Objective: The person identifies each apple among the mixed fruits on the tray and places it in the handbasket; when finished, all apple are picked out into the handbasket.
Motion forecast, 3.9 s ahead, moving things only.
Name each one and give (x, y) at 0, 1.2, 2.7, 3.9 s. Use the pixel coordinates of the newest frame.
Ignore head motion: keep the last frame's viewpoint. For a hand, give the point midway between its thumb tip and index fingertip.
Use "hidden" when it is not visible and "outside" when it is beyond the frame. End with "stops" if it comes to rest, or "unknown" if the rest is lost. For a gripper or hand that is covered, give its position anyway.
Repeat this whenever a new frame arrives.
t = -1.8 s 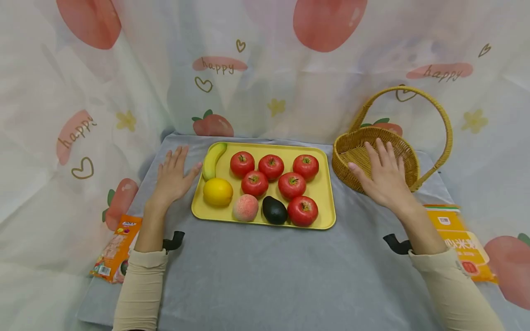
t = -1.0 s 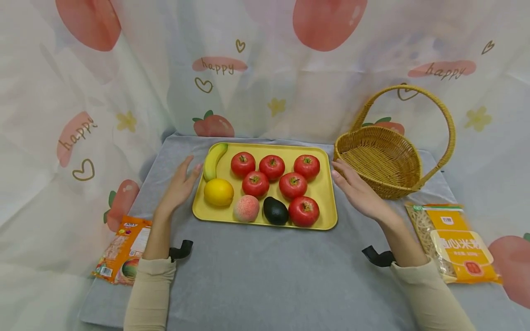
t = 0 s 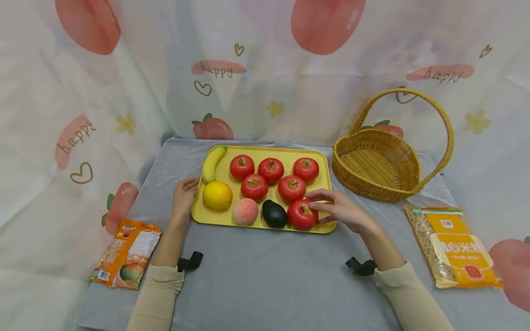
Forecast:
red apple: (302, 215) (306, 213) (338, 166) (351, 148)
right hand: (316, 202) (317, 201) (353, 154) (364, 137)

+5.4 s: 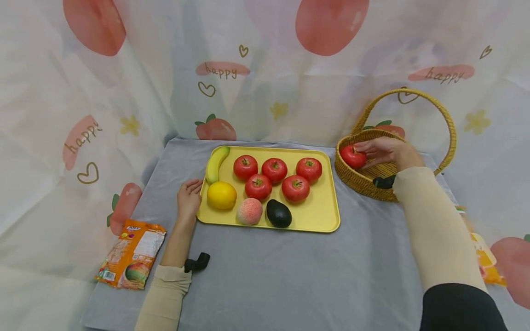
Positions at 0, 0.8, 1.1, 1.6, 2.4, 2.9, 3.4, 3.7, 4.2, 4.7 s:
right hand: (361, 148) (370, 139) (369, 135) (363, 131) (338, 146) (329, 157) (323, 169) (321, 175) (317, 181) (308, 184)

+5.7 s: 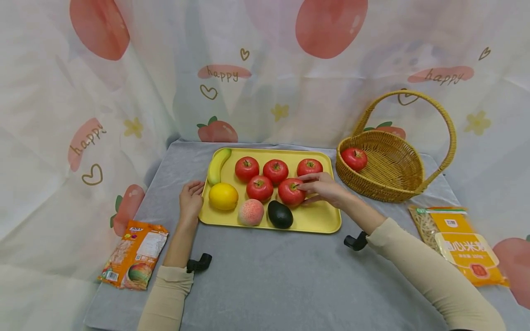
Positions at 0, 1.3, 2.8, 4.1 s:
red apple: (291, 192) (309, 173) (348, 149) (368, 141)
right hand: (306, 184) (324, 165) (364, 141) (383, 135)

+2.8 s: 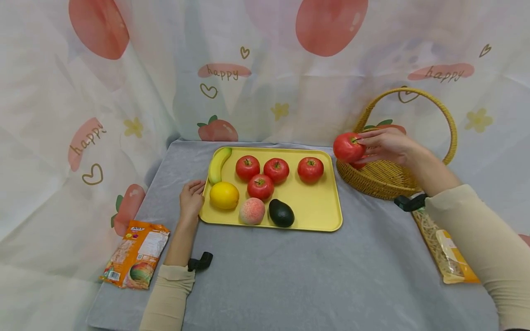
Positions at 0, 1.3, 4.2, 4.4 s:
red apple: (349, 147) (369, 139) (373, 149) (373, 149)
right hand: (365, 139) (384, 133) (390, 140) (388, 136)

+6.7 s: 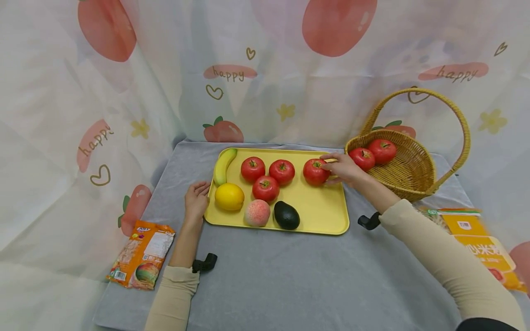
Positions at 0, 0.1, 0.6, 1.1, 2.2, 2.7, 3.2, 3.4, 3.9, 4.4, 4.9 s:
red apple: (316, 172) (316, 172) (315, 173) (319, 167) (339, 157) (352, 157) (363, 158) (367, 159) (378, 161) (383, 166) (384, 172)
right hand: (329, 162) (329, 162) (328, 164) (334, 158) (353, 147) (366, 146) (375, 148) (379, 149) (390, 149) (393, 155) (392, 162)

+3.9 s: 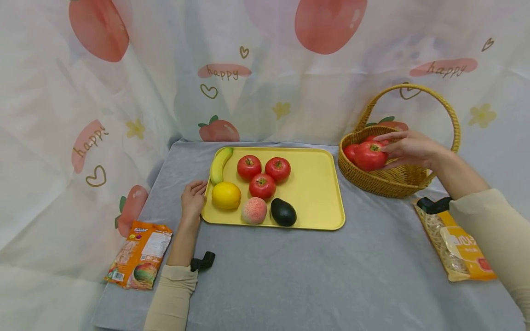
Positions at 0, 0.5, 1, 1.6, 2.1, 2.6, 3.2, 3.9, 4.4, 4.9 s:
red apple: (371, 156) (376, 161) (377, 168) stops
right hand: (383, 145) (387, 150) (385, 157) (384, 161) (383, 147) (372, 143) (332, 148) (307, 152) (300, 153) (296, 157)

